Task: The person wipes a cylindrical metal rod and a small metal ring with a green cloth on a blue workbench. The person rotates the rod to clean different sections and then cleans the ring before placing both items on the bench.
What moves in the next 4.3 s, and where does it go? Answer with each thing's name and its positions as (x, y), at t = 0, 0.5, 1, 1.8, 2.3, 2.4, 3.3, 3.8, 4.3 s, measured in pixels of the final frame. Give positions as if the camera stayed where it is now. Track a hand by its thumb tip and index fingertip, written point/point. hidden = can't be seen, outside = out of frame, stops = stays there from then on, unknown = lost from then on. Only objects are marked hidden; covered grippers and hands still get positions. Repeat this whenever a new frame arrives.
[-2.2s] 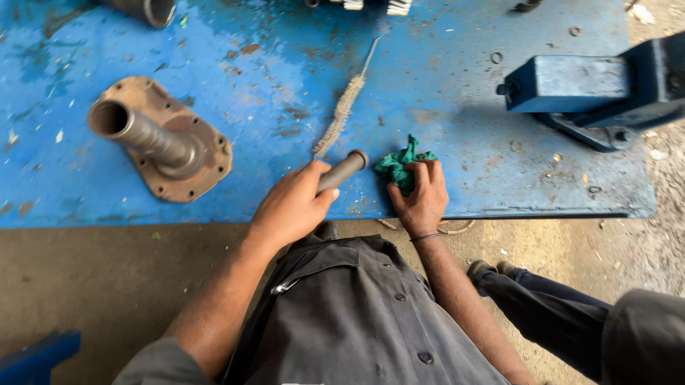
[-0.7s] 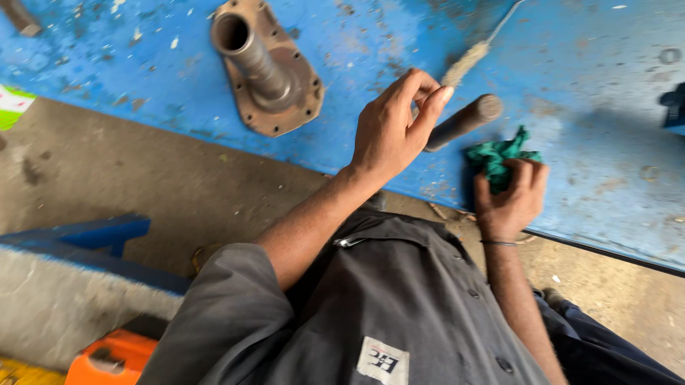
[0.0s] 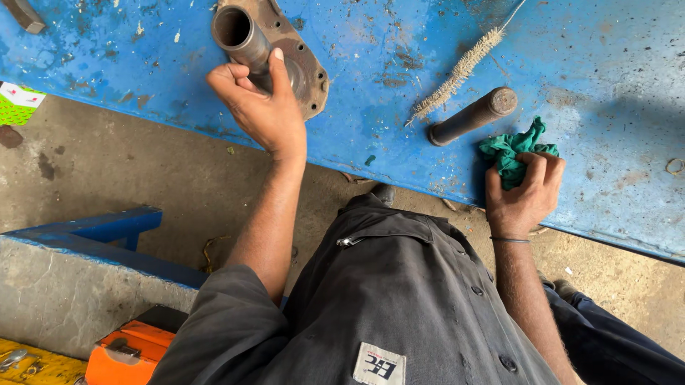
rusty flanged metal tube: (273, 59) (267, 57) (227, 41) stops
small metal ring: hidden hidden hidden hidden outside outside (464, 29) (486, 113) (474, 159)
left hand: (278, 48)/(243, 65) (271, 57)/(218, 36) (276, 8)/(245, 1) outside outside outside (458, 32)/(451, 28) (472, 112)/(475, 109) (474, 153)/(482, 157)

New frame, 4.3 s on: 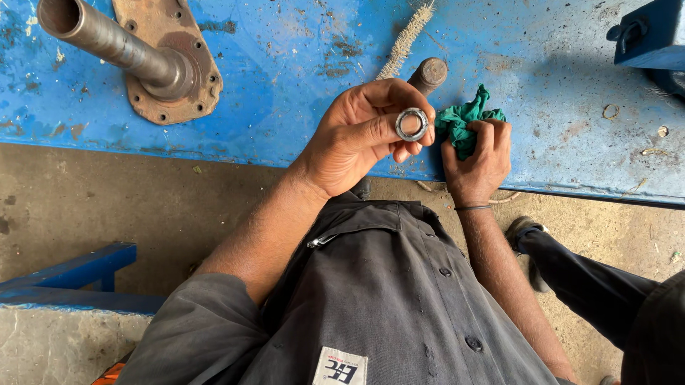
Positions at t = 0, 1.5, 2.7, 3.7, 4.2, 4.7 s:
small metal ring: (411, 124) (382, 77) (409, 155) (458, 172) (457, 173) (453, 179)
green cloth: (467, 120) (467, 120) (469, 142) (460, 187) (452, 188) (449, 192)
left hand: (409, 118)/(420, 120) (376, 86)/(368, 90) (409, 157)/(401, 156) (450, 175)/(442, 173) (450, 181)/(451, 164) (450, 197)/(454, 176)
right hand: (451, 142)/(472, 129) (452, 143)/(472, 130) (463, 160)/(475, 138) (495, 171)/(466, 166) (469, 180)/(461, 181) (459, 188)/(452, 188)

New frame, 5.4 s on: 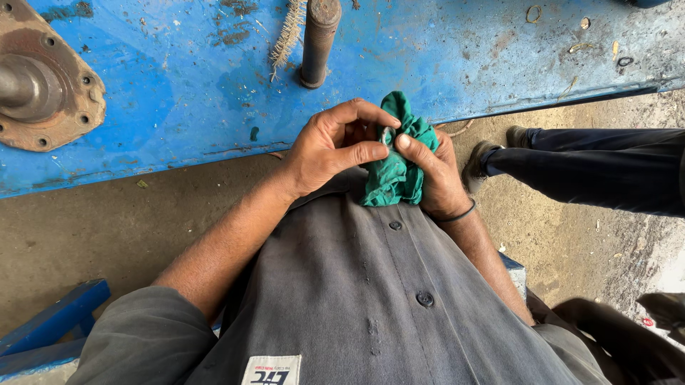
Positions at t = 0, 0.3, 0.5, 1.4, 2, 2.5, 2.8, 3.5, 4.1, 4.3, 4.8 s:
small metal ring: (386, 136) (383, 128) (381, 126) (377, 128) (375, 130) (371, 121) (370, 115) (378, 120) hidden hidden hidden
green cloth: (398, 152) (416, 138) (413, 138) (387, 140) (421, 120) (380, 131) (419, 98) (430, 78) (410, 101) (403, 100) (409, 92)
left hand: (385, 152)/(392, 126) (377, 139)/(386, 119) (377, 137)/(386, 118) (371, 147)/(379, 128) (364, 143)/(375, 123) (365, 119)/(364, 97) (366, 130)/(368, 104) (370, 125)/(381, 111) (391, 124)/(398, 113) (397, 126)/(399, 112) (396, 120)/(393, 120)
right hand: (405, 139)/(393, 143) (437, 120)/(416, 119) (434, 122)/(418, 121) (376, 154)/(386, 127) (412, 127)/(425, 94) (386, 145)/(386, 118) (431, 91)/(428, 88) (436, 77)/(438, 69) (400, 108)/(404, 92) (400, 101)/(404, 84) (404, 103)/(408, 79)

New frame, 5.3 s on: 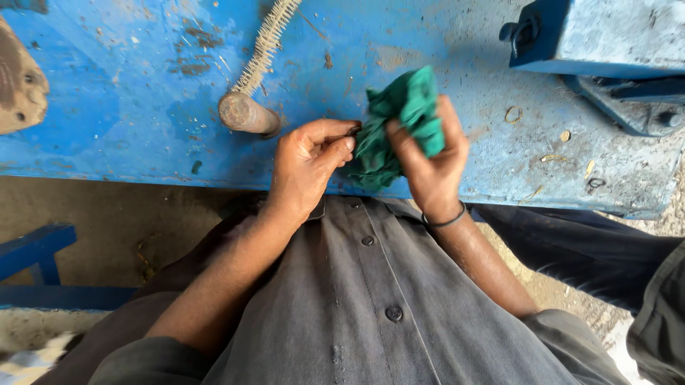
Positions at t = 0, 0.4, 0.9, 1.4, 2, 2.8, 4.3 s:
small metal ring: hidden hidden hidden (349, 134) (352, 132) (352, 141) (357, 56)
green cloth: (396, 126) (378, 125) (367, 150) (412, 115) (378, 135) (384, 123) (398, 136)
left hand: (352, 142)/(357, 135) (355, 143)/(358, 141) (349, 150)/(351, 147) (342, 138)/(349, 130) (345, 138)/(347, 138) (344, 144)/(342, 143) (307, 134)/(301, 129)
right hand: (386, 131)/(395, 117) (370, 131)/(377, 120) (372, 157)/(375, 137) (413, 109)/(418, 103) (377, 129)/(378, 127) (391, 111)/(386, 111) (393, 109)/(395, 114)

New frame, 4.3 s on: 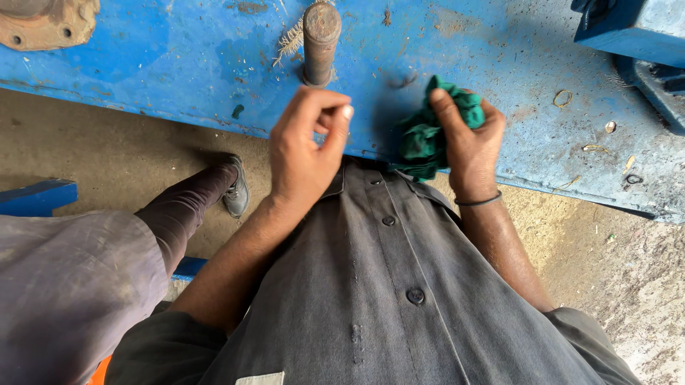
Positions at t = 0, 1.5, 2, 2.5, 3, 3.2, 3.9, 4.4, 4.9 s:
cylindrical metal rod: (320, 45) (345, 72) (382, 33) (398, 37) (368, 33) (366, 33) (363, 29) stops
green cloth: (437, 126) (454, 125) (455, 126) (417, 143) (401, 146) stops
left hand: (347, 109)/(342, 102) (359, 86)/(356, 81) (341, 43)/(339, 24) (374, 102)/(374, 92) (355, 99)/(347, 76) (358, 98)/(346, 73) (351, 99)/(337, 86) (339, 92)/(326, 80) (342, 91)/(327, 81)
right hand: (438, 96)/(438, 102) (459, 96)/(457, 110) (458, 95)/(456, 107) (401, 133)/(405, 111) (384, 142)/(383, 118) (388, 138)/(389, 120) (391, 138)/(396, 120) stops

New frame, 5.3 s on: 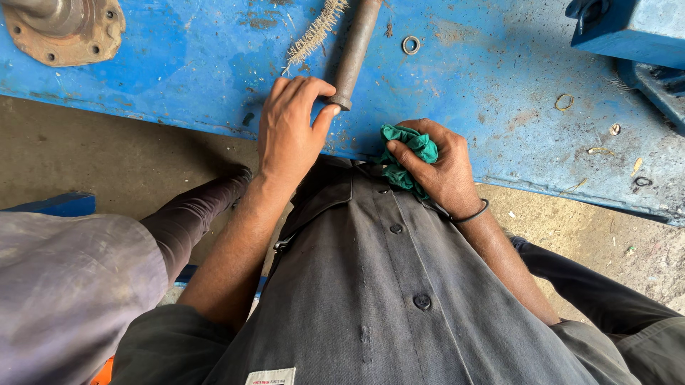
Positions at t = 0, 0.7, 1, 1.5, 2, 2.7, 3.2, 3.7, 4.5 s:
cylindrical metal rod: (355, 49) (349, 49) (349, 49) (349, 49) (349, 49) (358, 33) (375, 24) (357, 54) (369, 41)
green cloth: (408, 153) (408, 153) (409, 153) (408, 152) (415, 126) (413, 136) stops
left hand: (337, 107)/(328, 92) (322, 106)/(315, 101) (316, 104)/(311, 95) (303, 90)/(293, 95) (369, 122)/(374, 116) (372, 47)/(337, 23) (380, 61)/(354, 47) (374, 77)/(353, 47) (379, 47)/(350, 41)
right hand: (391, 147)/(396, 131) (393, 146)/(398, 131) (393, 145)/(399, 129) (392, 145)/(398, 129) (396, 148)/(410, 109) (425, 139)/(426, 130) stops

